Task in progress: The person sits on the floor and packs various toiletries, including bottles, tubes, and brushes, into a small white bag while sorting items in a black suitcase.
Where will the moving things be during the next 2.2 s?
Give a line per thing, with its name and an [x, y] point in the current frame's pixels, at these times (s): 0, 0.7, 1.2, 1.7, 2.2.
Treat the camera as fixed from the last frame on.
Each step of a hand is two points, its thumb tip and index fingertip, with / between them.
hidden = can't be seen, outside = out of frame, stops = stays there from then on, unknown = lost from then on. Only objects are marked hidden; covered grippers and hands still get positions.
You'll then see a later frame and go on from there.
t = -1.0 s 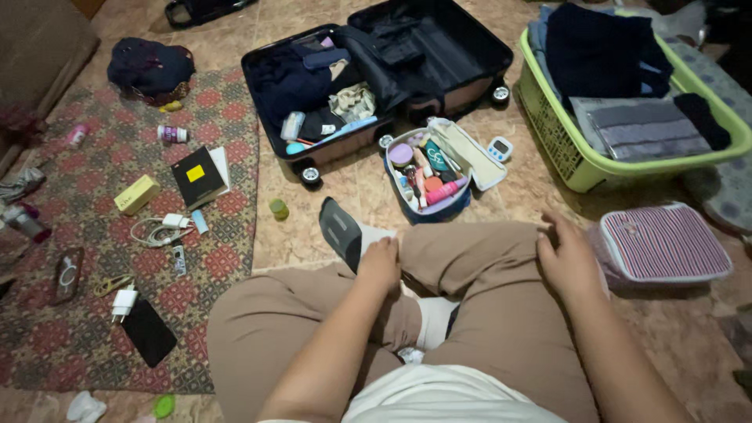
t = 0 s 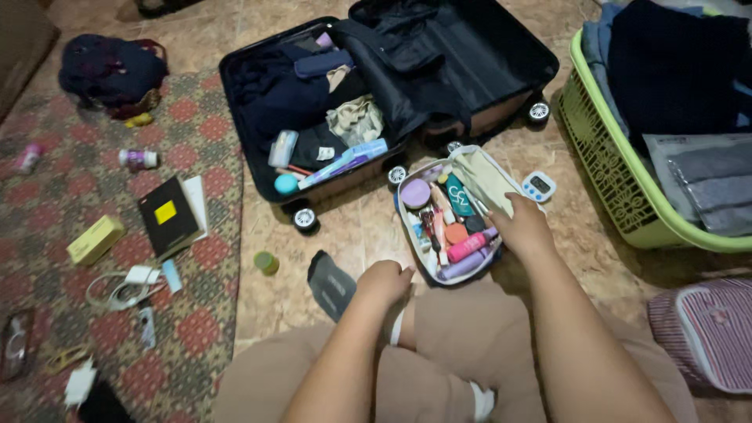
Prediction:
left hand: [416, 267]/[400, 279] [432, 258]/[428, 276] stops
right hand: [491, 214]/[509, 194] [481, 216]/[488, 208] [460, 193]/[475, 188] [462, 188]/[471, 180] [461, 182]/[467, 179]

